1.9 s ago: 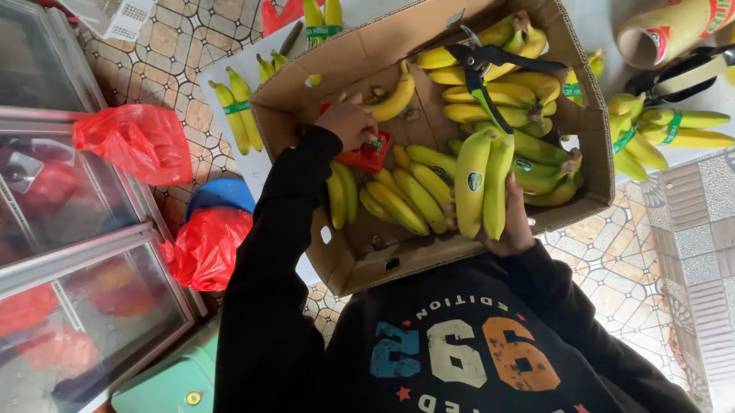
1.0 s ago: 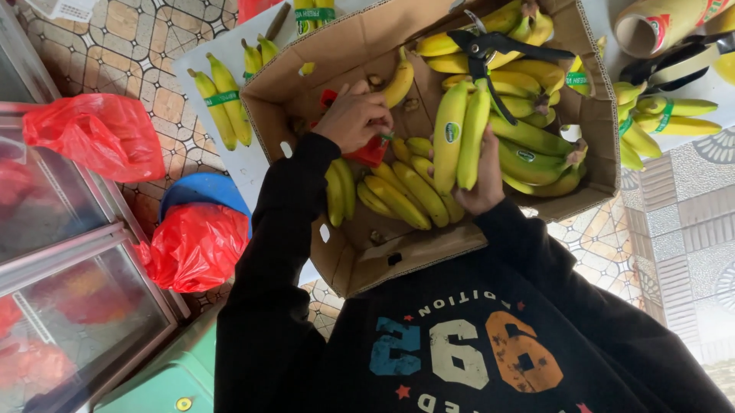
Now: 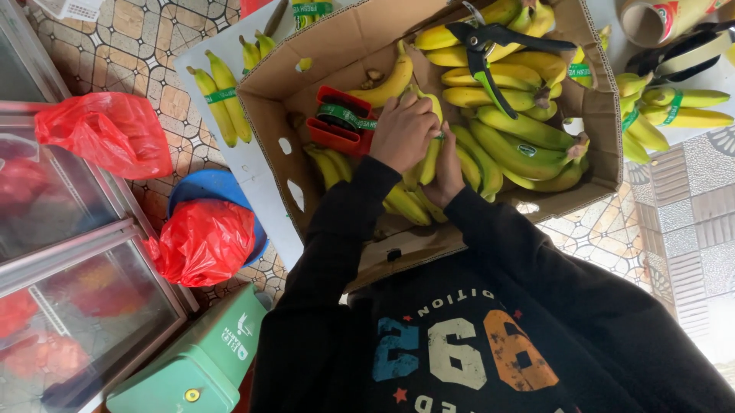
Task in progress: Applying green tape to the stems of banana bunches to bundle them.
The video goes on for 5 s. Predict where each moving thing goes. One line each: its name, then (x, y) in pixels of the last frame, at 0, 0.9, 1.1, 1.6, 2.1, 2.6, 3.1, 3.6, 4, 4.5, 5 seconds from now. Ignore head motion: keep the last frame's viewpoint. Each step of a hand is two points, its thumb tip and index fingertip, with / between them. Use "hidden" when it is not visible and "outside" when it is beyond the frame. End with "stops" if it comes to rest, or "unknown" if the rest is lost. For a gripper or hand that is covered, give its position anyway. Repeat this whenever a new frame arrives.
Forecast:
left hand: (442, 130)/(429, 132) (437, 115)/(436, 89) (436, 125)/(443, 73) (396, 141)/(401, 144) (412, 130)/(412, 148) (414, 129)/(412, 133) (393, 127)/(411, 137) (407, 128)/(421, 143) (408, 126)/(409, 127) (403, 123)/(405, 129) (398, 128)/(403, 144)
right hand: (443, 121)/(417, 121) (452, 125)/(418, 127) (444, 124)/(420, 122) (440, 122)/(412, 122) (446, 125)/(415, 129) (431, 127)/(440, 116) (442, 136)/(447, 124) (440, 132)/(445, 121) (417, 124)/(438, 113) (416, 109)/(421, 114) (422, 116)/(425, 123)

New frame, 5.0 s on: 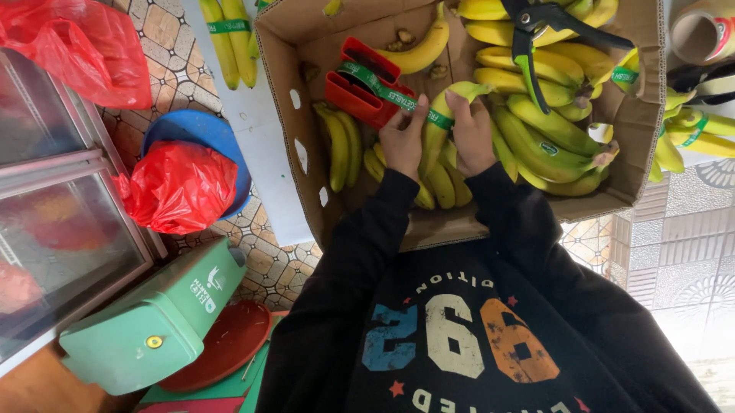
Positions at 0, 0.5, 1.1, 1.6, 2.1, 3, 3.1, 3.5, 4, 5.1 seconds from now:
small yellow-green banana bunch: (443, 120) (447, 129) (450, 129) (450, 132) (454, 132) (451, 106) (449, 105) (439, 112) (431, 114) (441, 105)
left hand: (424, 99)/(425, 117) (439, 101)/(429, 104) (426, 101)/(433, 100) (429, 107)/(429, 105) (431, 114)/(435, 125) (442, 123)/(417, 93) (426, 117)/(424, 98) (412, 104)/(424, 120) (403, 122)/(434, 130) (444, 133)/(441, 124)
right hand: (452, 91)/(451, 99) (456, 93)/(443, 96) (475, 93)/(452, 93) (474, 88)/(452, 94) (483, 89)/(453, 90) (430, 88)/(469, 66) (434, 91)/(464, 65) (439, 96)/(447, 64) (448, 91)/(433, 76) (446, 65)/(445, 58)

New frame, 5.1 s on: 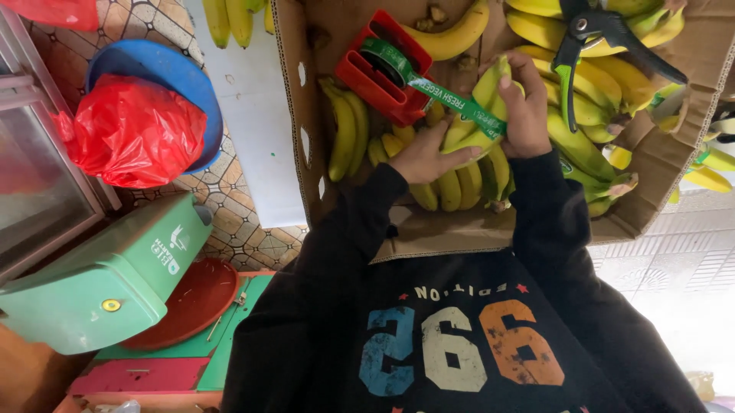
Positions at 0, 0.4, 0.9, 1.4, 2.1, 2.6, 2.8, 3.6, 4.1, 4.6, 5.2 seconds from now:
small yellow-green banana bunch: (480, 117) (486, 118) (484, 118) (476, 125) (464, 135) (461, 134) (472, 144) (502, 208) (508, 208) (507, 218) (500, 220)
left hand: (479, 150)/(470, 131) (483, 157)/(465, 144) (485, 155)/(446, 126) (478, 150)/(438, 124) (447, 97)/(403, 49) (440, 118)/(399, 63) (425, 111)/(403, 81) (472, 177)/(471, 181) (477, 193)/(473, 191) (493, 204)/(493, 200) (479, 195)/(477, 190)
right hand: (502, 78)/(497, 66) (512, 88)/(499, 74) (473, 103)/(497, 74) (453, 118)/(485, 83) (456, 117)/(481, 98) (454, 120)/(482, 92) (468, 129)/(500, 93) (505, 201)/(552, 160) (507, 202)/(553, 163) (501, 203)/(541, 169) (504, 205)/(541, 174)

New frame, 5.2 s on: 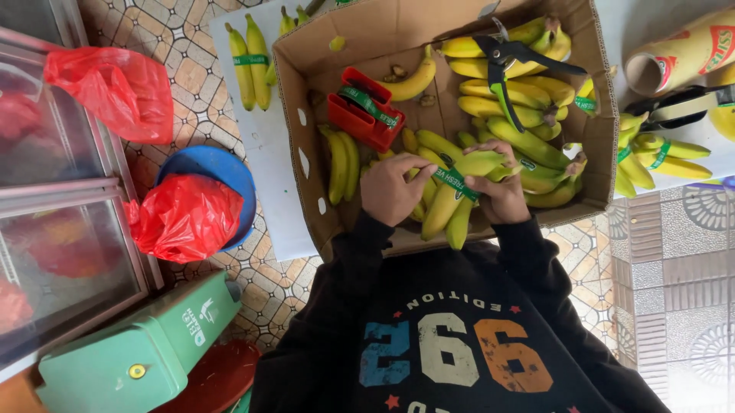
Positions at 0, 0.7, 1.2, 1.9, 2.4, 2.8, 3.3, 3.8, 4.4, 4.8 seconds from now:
small yellow-green banana bunch: (459, 192) (455, 198) (421, 200) (457, 196) (558, 217) (597, 216) (629, 85) (598, 67) (597, 81) (585, 82)
left hand: (433, 168)/(433, 166) (443, 176)/(441, 175) (390, 183)/(403, 158) (486, 210)/(469, 176) (592, 213)/(552, 184) (617, 225)/(584, 188) (491, 236)/(492, 219) (430, 267)/(435, 252) (409, 274)/(414, 258) (406, 268)/(412, 259)
right hand: (461, 180)/(485, 150) (498, 173)/(487, 156) (442, 161)/(437, 138) (476, 212)/(485, 179) (564, 257)/(586, 207) (608, 260)/(615, 212) (634, 105)/(648, 84) (606, 64)/(607, 72) (604, 68)/(603, 79) (594, 107)/(589, 74)

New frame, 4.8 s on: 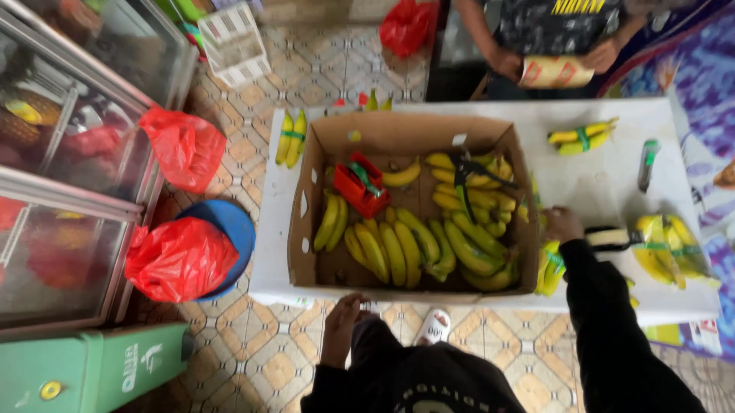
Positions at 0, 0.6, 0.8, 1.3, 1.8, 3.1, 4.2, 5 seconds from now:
single yellow banana: (403, 176) (403, 176) (403, 176) (403, 176) (403, 176) (471, 179) (298, 264) (340, 257)
left hand: (357, 303)/(365, 298) (318, 252)/(316, 249) (318, 253)/(320, 247) (297, 241)/(292, 226) (297, 241)/(292, 226) (305, 244)/(300, 229) (300, 244)/(310, 240) (337, 261)/(333, 240)
right hand: (545, 233)/(540, 207) (527, 301)/(531, 294) (465, 280)/(474, 277) (356, 238)/(360, 225) (327, 211)/(349, 216) (440, 179)/(444, 175) (367, 264)/(373, 251) (435, 290)/(435, 259)

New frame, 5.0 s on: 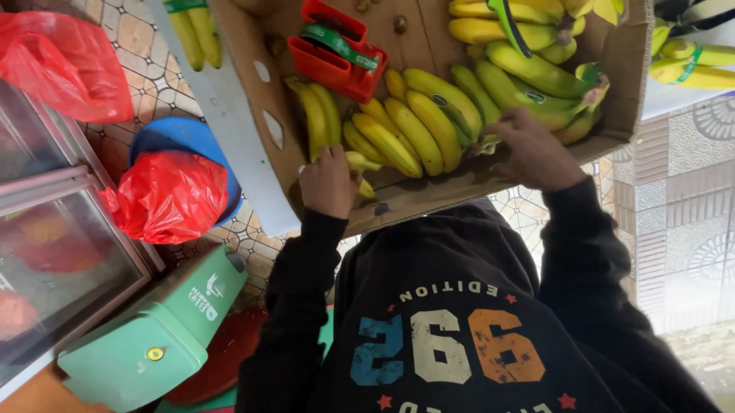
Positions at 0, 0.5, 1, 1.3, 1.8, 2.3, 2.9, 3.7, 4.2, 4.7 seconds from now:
single yellow banana: (356, 172) (361, 164) (361, 149) (364, 179) (368, 173) (357, 150) (353, 142) (350, 151) stops
yellow-green banana bunch with sticker: (457, 103) (465, 97) (539, 77) (546, 90) (527, 115) (447, 27) (452, 47) stops
large green banana bunch with sticker: (540, 89) (540, 89) (540, 89) (540, 89) (540, 89) (540, 89) (548, 90) (544, 102) (538, 100) (558, 136)
left hand: (354, 178)/(338, 157) (354, 158)/(341, 138) (401, 149)/(380, 131) (387, 147)/(383, 116) (379, 139)/(386, 122) (380, 165)/(378, 150) (400, 161)/(393, 143) (410, 185)/(403, 166) (406, 186)/(398, 166) (401, 184)/(396, 167)
right hand: (491, 176)/(482, 135) (481, 141)/(496, 118) (608, 128)/(631, 126) (589, 143)/(615, 127) (565, 168)/(584, 160) (477, 71)/(487, 72) (532, 97)/(549, 69) (570, 137)/(597, 82) (576, 114)/(590, 99) (628, 141)/(627, 105)

